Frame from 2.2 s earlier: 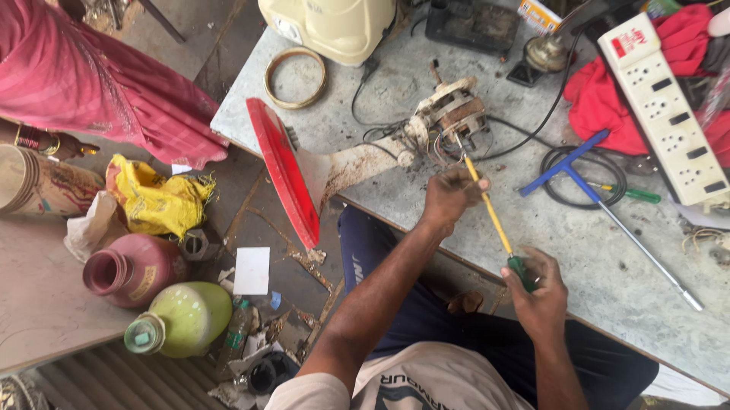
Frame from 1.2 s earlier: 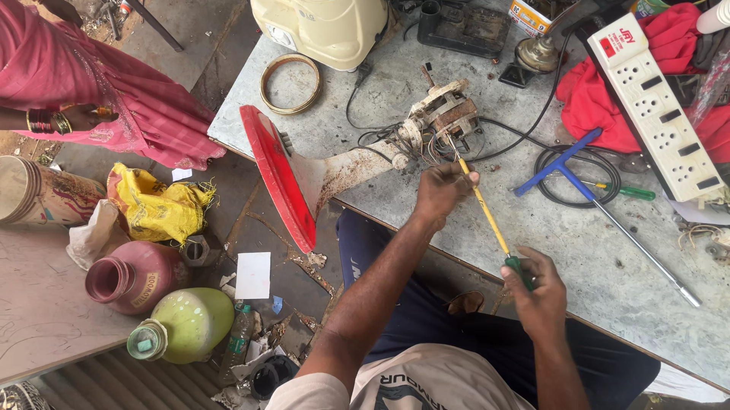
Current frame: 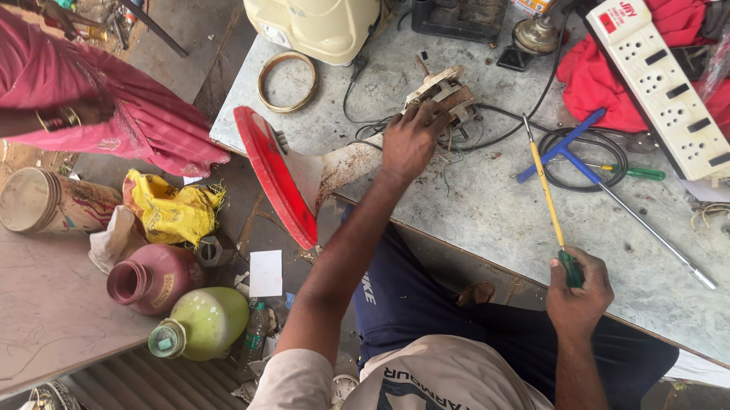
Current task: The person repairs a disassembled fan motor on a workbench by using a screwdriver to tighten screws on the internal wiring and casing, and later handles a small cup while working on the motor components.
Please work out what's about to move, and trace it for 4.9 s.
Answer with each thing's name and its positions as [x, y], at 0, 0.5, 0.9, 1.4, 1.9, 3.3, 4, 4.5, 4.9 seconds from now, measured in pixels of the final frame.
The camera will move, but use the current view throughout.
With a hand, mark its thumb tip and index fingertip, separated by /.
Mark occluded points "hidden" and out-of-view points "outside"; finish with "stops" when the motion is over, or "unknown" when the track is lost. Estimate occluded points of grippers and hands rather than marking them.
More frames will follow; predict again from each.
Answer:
long yellow screwdriver with green handle: [550, 202] [550, 203] [550, 205] [540, 207] [537, 207] [522, 195] stops
long thin motor bolt: hidden hidden hidden hidden hidden hidden hidden [455, 159] [550, 146]
left hand: [433, 122]/[447, 114] [440, 129]/[444, 123] [444, 135]/[447, 124] [445, 139]/[453, 128] [447, 147]/[452, 135] [436, 150]/[434, 90] [436, 146]/[423, 82] stops
right hand: [553, 258]/[568, 251] [553, 259]/[568, 250] [554, 259]/[569, 250] [551, 260]/[564, 250] [549, 260]/[563, 249] [485, 187]/[487, 174] [443, 141]/[449, 141] [451, 157]/[456, 159] [552, 150]/[561, 150]

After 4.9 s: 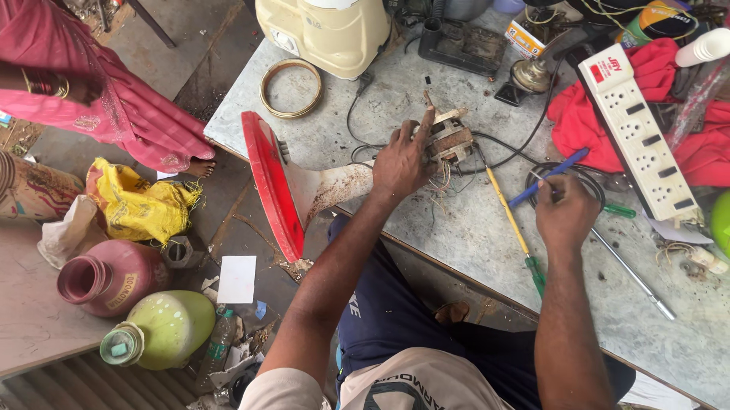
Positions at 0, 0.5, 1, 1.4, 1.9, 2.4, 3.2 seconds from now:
blue T-handle socket wrench: [590, 228] [590, 228] [590, 228] [590, 228] [586, 224] [558, 225] [559, 223]
long thin motor bolt: [540, 179] [562, 180] [599, 241] hidden hidden hidden hidden
right hand: [541, 183]/[549, 183] [561, 184]/[569, 184] [598, 236]/[606, 238] [705, 270]/[709, 264] [618, 278]/[627, 266] [571, 290]/[579, 281] [594, 239]/[598, 236]

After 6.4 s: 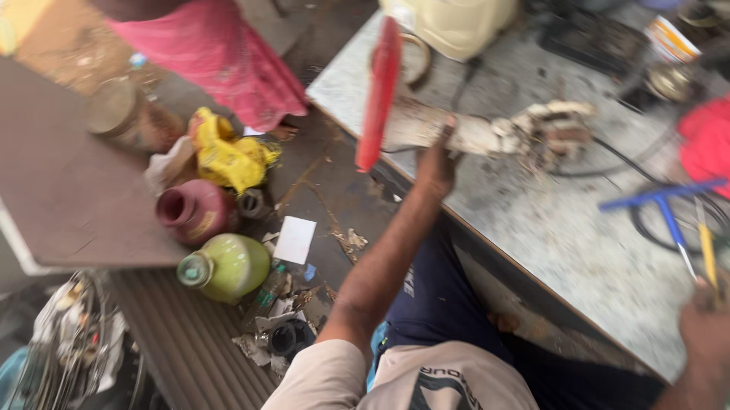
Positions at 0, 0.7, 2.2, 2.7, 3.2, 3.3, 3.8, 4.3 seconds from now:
table fan with red base and exposed motor: [456, 132] [517, 110] [686, 141] [654, 129] [607, 119] [600, 121] [592, 129] [592, 122]
long yellow screwdriver with green handle: [708, 256] [713, 298] hidden hidden hidden [715, 300] stops
left hand: [452, 124]/[444, 120] [541, 124]/[531, 104] [515, 102]/[515, 72] [476, 186]/[479, 172] [435, 128]/[440, 117] [437, 126]/[441, 116] [436, 121]/[443, 109] [416, 131]/[416, 126]
right hand: [695, 297]/[707, 288] [693, 305]/[713, 295] [714, 133]/outside [694, 127]/[695, 107] [674, 112]/[654, 97] [663, 115]/[651, 100] [631, 115]/[621, 99] [649, 95]/[619, 92]

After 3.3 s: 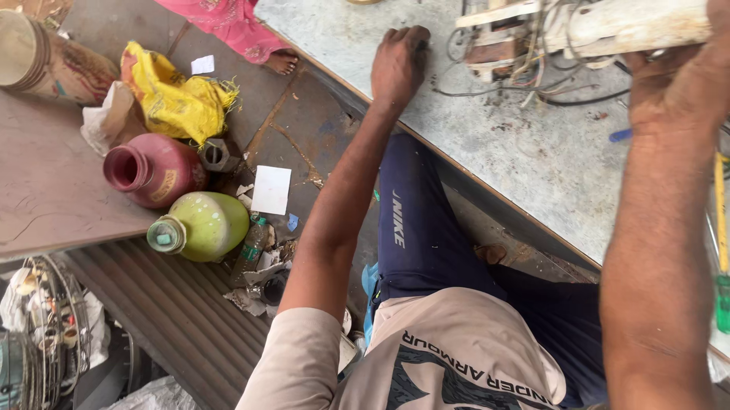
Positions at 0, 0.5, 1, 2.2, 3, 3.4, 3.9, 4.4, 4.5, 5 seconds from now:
table fan with red base and exposed motor: [633, 25] [624, 37] [620, 27] [655, 13] [588, 35] [607, 39] stops
long yellow screwdriver with green handle: [721, 211] [721, 211] [721, 211] [721, 211] [714, 229] [725, 215] [580, 200] [537, 185] stops
left hand: [423, 45]/[428, 31] [422, 39]/[430, 21] [400, 54]/[399, 48] [481, 85]/[468, 62] [474, 99]/[489, 15] [489, 108]/[503, 21] [512, 122]/[513, 28] [524, 115]/[520, 31] [523, 112]/[520, 30] [516, 109]/[520, 30]
right hand: [720, 10]/outside [682, 13]/outside outside outside [688, 284]/[719, 287] [704, 283]/[700, 291] [586, 258]/[596, 244] [543, 241]/[551, 222] stops

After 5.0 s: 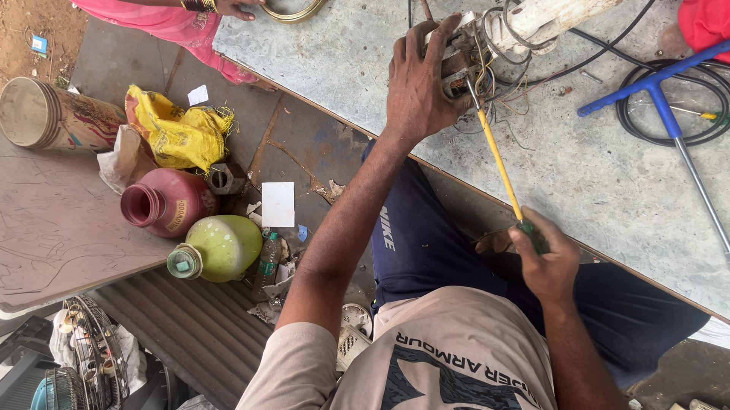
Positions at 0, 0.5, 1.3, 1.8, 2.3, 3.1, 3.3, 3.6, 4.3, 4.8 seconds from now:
long yellow screwdriver with green handle: [502, 171] [508, 171] [517, 178] [512, 181] [511, 187] [511, 176] [513, 185] [512, 182] stops
left hand: [475, 97]/[455, 19] [466, 98]/[456, 21] [466, 118]/[439, 42] [521, 183]/[510, 175] [511, 177]/[521, 160] [522, 188]/[519, 176] [520, 182]/[524, 167] [522, 186]/[520, 175] [507, 182]/[511, 162] [515, 186]/[514, 164]
right hand: [519, 230]/[526, 210] [535, 229]/[533, 224] [534, 237]/[551, 224] [523, 241]/[545, 232] [534, 231]/[524, 221] [519, 225]/[530, 213] [526, 220]/[530, 210] [514, 224]/[535, 203] [528, 219]/[548, 177] [509, 223]/[542, 181]

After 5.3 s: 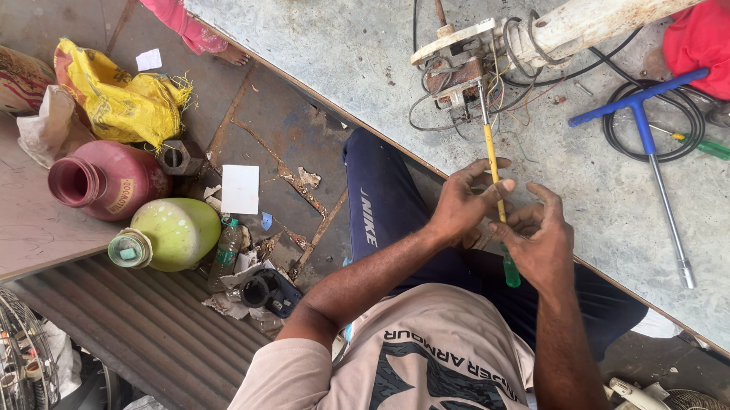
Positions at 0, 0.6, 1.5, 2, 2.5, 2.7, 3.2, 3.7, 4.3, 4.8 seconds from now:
table fan with red base and exposed motor: [584, 24] [584, 24] [584, 24] [584, 24] [600, 14] [597, 13] [598, 16] [604, 11] [591, 18] [591, 18]
long yellow screwdriver with green handle: [496, 184] [473, 196] [385, 139] [397, 65] [401, 65] [401, 71] [398, 72] [397, 76] [420, 164] [475, 197]
left hand: [503, 186]/[506, 167] [479, 195]/[488, 173] [382, 131]/[392, 113] [439, 75]/[417, 38] [439, 62]/[423, 59] [439, 63]/[421, 60] [430, 61]/[417, 64] [432, 63]/[416, 67] [420, 157]/[421, 147] [432, 140]/[406, 108]
right hand: [493, 225]/[527, 186] [487, 98]/[497, 93] [591, 113]/[590, 112] [582, 69]/[584, 69] [556, 57]/[563, 33] [552, 49]/[559, 31] [613, 93]/[620, 93] outside [494, 243]/[493, 218] [492, 248]/[484, 235]

